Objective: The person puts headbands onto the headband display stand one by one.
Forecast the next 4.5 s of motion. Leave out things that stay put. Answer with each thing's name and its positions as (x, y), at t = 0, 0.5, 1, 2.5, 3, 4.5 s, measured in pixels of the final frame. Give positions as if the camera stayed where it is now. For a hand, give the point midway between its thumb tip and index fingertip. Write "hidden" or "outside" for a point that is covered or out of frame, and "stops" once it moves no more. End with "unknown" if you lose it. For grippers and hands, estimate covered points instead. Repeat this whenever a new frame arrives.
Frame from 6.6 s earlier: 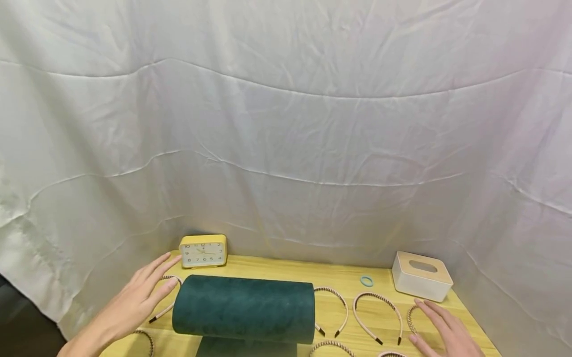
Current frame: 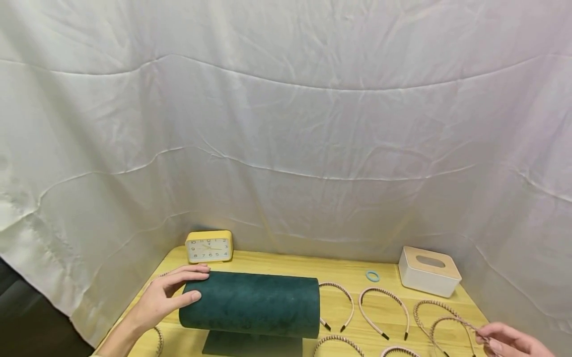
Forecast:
thin pink-brown braided headband: (457, 327) (444, 308) (415, 300) (329, 287) (317, 296) (312, 303)
right hand: (486, 337) (461, 322) (429, 312) (335, 298) (319, 301) (311, 309)

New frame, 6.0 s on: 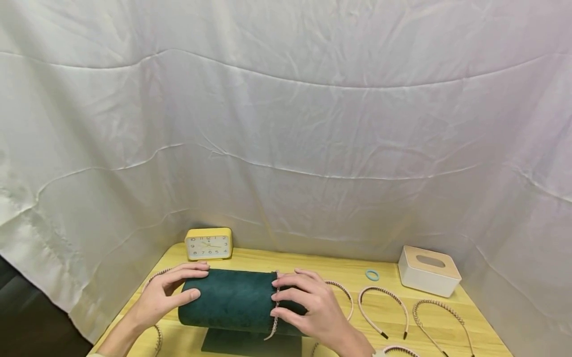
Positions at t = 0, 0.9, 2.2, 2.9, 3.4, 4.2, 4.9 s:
thin pink-brown braided headband: (276, 303) (254, 303) (243, 303) (234, 303) (232, 302) (237, 302) (237, 302)
right hand: (273, 306) (250, 307) (242, 295) (233, 294) (232, 294) (238, 290) (324, 271)

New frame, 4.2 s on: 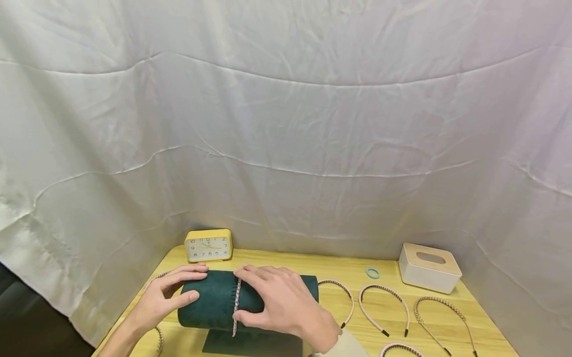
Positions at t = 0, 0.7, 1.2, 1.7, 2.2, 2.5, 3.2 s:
right hand: (237, 291) (322, 270) (371, 288) (397, 306) (411, 329) (415, 336) (417, 351)

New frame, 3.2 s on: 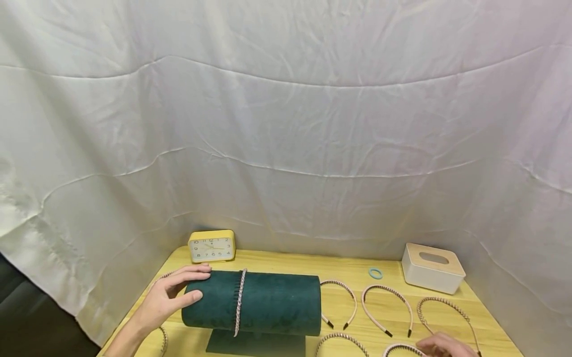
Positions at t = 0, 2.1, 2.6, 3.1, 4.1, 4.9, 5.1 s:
pale pink toothed headband: (405, 348) (406, 345) (409, 346) (411, 346) (418, 334) (419, 313) (413, 308)

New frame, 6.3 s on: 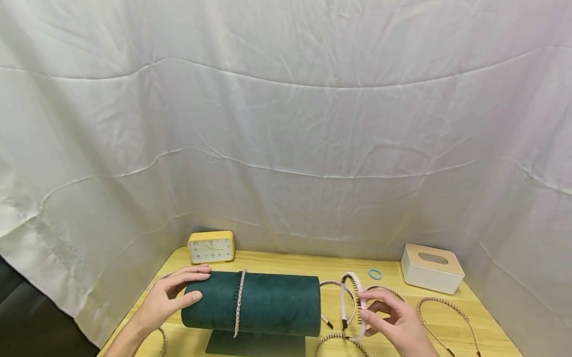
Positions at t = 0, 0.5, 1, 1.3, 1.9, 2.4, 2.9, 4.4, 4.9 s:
pale pink toothed headband: (357, 300) (330, 301) (323, 301) (323, 303) (318, 305) (317, 305) (316, 305) (283, 305) (273, 305)
right hand: (361, 303) (332, 303) (322, 304) (321, 304) (317, 305) (317, 305) (316, 305) (280, 307) (269, 309)

